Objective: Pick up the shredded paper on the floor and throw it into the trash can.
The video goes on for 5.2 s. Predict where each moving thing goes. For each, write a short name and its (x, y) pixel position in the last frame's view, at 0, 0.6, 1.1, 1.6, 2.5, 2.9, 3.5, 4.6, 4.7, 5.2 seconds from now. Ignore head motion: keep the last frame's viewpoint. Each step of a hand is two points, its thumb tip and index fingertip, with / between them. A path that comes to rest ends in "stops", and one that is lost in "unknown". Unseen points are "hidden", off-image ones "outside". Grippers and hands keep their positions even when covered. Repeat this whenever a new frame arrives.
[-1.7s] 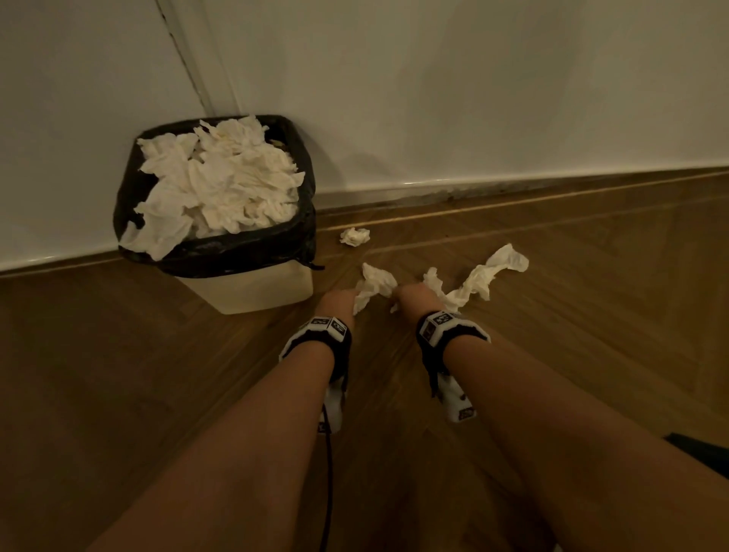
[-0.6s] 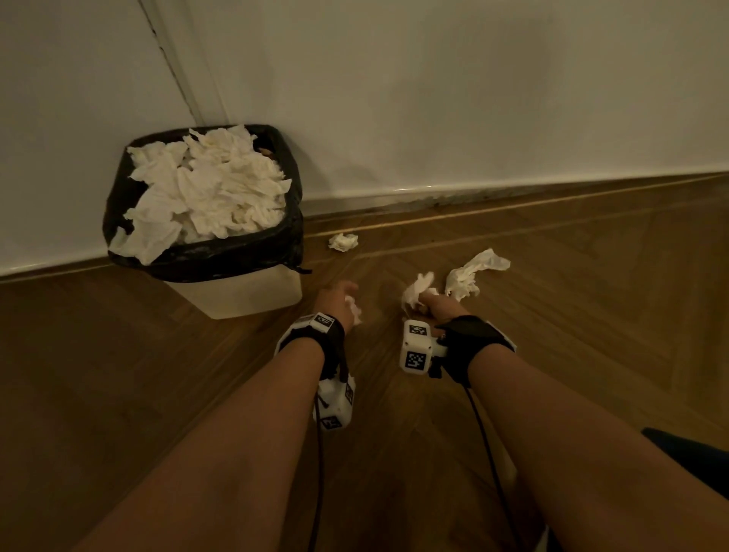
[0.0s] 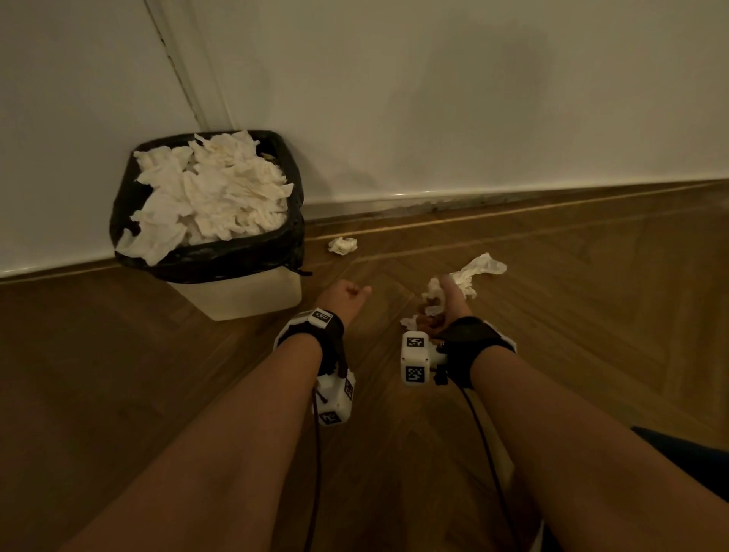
crumpled white tissue piece: (363, 296) (380, 275) hidden hidden hidden hidden hidden hidden hidden hidden
long twisted white tissue: (476, 272) (476, 272) (476, 272) (476, 272) (476, 272) (476, 272) (476, 272) (466, 282) (467, 289) (454, 301)
ragged white tissue scrap: (408, 323) (408, 323) (408, 323) (408, 323) (408, 323) (408, 323) (408, 323) (419, 348) (418, 347) (381, 302)
left hand: (364, 290)/(356, 291) (399, 227)/(395, 268) (257, 103)/(281, 183) (112, 219)/(143, 189) (197, 225)/(192, 217) unknown
right hand: (433, 279)/(425, 295) (462, 230)/(445, 263) (411, 169)/(394, 178) (254, 192)/(224, 170) (205, 274)/(219, 241) unknown

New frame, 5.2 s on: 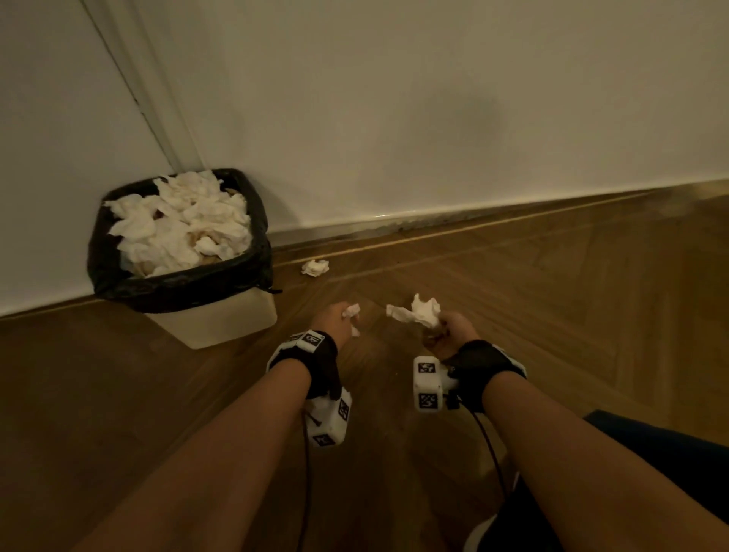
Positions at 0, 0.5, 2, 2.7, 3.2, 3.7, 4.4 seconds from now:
long twisted white tissue: (417, 312) (398, 295) outside hidden hidden hidden hidden
left hand: (349, 319)/(358, 325) (346, 251)/(355, 256) (152, 239)/(170, 228) unknown
right hand: (433, 320)/(425, 320) (430, 259)/(416, 275) (189, 251)/(202, 201) unknown

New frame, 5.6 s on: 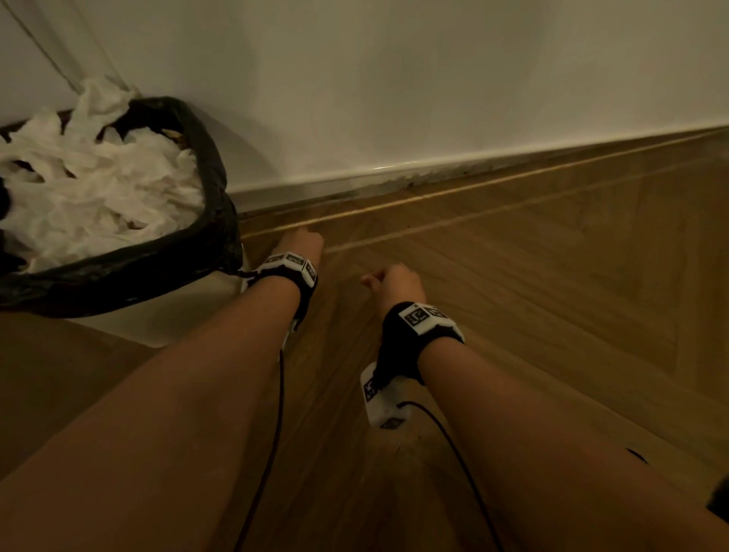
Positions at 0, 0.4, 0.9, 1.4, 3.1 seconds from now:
small white paper ball: hidden (344, 261) (148, 81) hidden hidden
left hand: (309, 255)/(312, 254) (338, 260)/(328, 261) (173, 105)/(177, 81) outside (107, 222)/(99, 195)
right hand: (363, 276)/(370, 285) (373, 265)/(378, 275) (270, 140)/(260, 163) (93, 162)/(124, 182) (132, 241)/(151, 203)

